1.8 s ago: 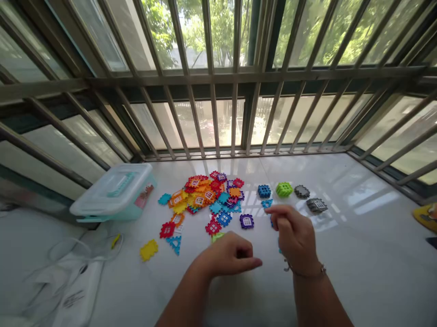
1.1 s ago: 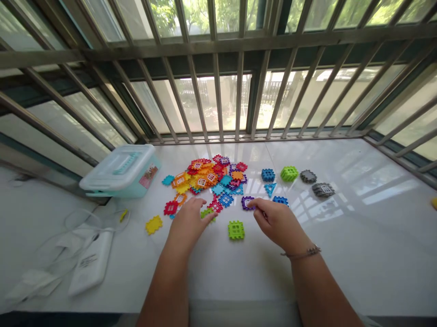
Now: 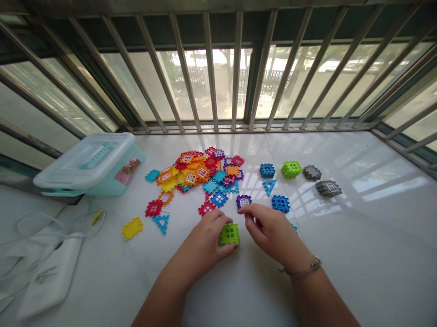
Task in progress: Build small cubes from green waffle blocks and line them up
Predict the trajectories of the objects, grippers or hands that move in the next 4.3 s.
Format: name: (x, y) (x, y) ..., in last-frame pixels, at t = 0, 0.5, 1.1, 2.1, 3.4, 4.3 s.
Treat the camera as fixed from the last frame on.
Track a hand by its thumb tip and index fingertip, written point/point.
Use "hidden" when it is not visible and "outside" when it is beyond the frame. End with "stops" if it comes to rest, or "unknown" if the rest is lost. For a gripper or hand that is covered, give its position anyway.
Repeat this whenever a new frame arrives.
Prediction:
green square waffle block: (229, 233) (228, 233) (228, 234) (232, 230) (296, 184) (233, 228)
left hand: (232, 246)/(234, 225) (229, 251)/(229, 218) (227, 247)/(228, 232) (224, 243)/(233, 220) (228, 240)/(230, 218) (227, 242)/(230, 217)
right hand: (248, 217)/(238, 214) (242, 222)/(234, 218) (240, 240)/(234, 228) (238, 244)/(241, 232) (287, 194)/(300, 188) (238, 247)/(237, 222)

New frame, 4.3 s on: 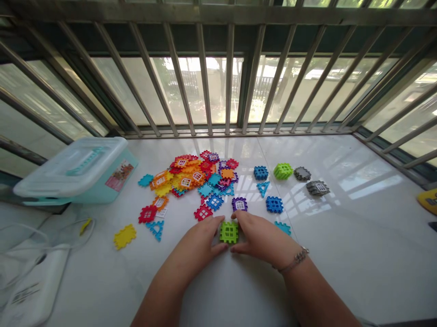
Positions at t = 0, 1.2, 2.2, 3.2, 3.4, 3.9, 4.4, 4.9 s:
green square waffle block: (229, 231) (285, 187) (287, 189) (287, 189) (287, 189) hidden hidden hidden
green square waffle block: hidden (229, 232) (229, 232) (229, 229) (232, 225) (290, 187) stops
right hand: (235, 250)/(233, 224) (279, 189)/(294, 189) (249, 206)/(252, 202) (238, 241)/(232, 222) (240, 235)/(237, 217) (284, 191)/(298, 189) stops

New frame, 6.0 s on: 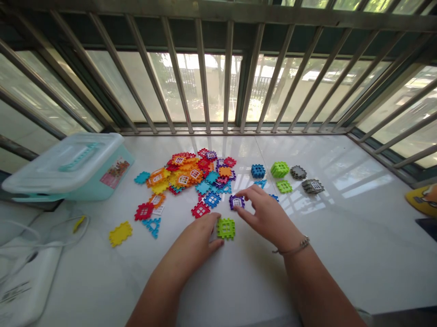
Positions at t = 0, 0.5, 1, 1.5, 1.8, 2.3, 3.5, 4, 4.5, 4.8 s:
green square waffle block: (226, 228) (227, 229) (228, 226) (296, 175) (286, 183) stops
left hand: (220, 240)/(222, 219) (221, 240)/(221, 228) (221, 242)/(222, 223) (221, 241)/(221, 221) (222, 241)/(222, 221) (221, 241)/(221, 221) (221, 240)/(222, 224) (217, 237)/(218, 233) stops
right hand: (239, 206)/(238, 198) (233, 242)/(226, 222) (237, 235)/(230, 218) (291, 181)/(300, 176) (283, 187)/(293, 185) (281, 188)/(292, 188) (279, 179)/(286, 175) (227, 246)/(221, 231) (233, 239)/(227, 220) (231, 236)/(226, 218)

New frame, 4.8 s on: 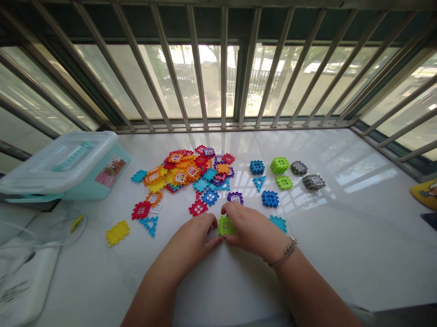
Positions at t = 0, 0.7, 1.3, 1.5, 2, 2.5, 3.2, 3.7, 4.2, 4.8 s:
green square waffle block: (226, 225) (214, 220) (216, 219) (216, 219) (284, 179) stops
left hand: (219, 237)/(214, 233) (214, 213)/(213, 209) (216, 213)/(210, 200) (217, 212)/(209, 198) (216, 212)/(212, 204) (219, 224)/(221, 218) (220, 227)/(221, 223) stops
right hand: (229, 234)/(223, 215) (216, 233)/(214, 209) (216, 235)/(213, 212) (216, 234)/(214, 212) (276, 185)/(288, 174) (281, 186)/(290, 175) (281, 182)/(291, 173) (279, 184)/(290, 175) stops

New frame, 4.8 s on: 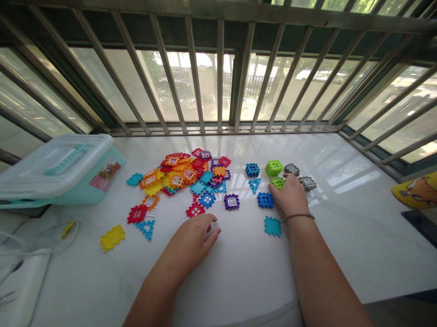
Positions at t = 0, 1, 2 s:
left hand: (216, 230)/(217, 225) (215, 223)/(217, 225) (213, 216)/(215, 213)
right hand: (272, 184)/(284, 176) (268, 179)/(275, 172) (263, 180)/(263, 181)

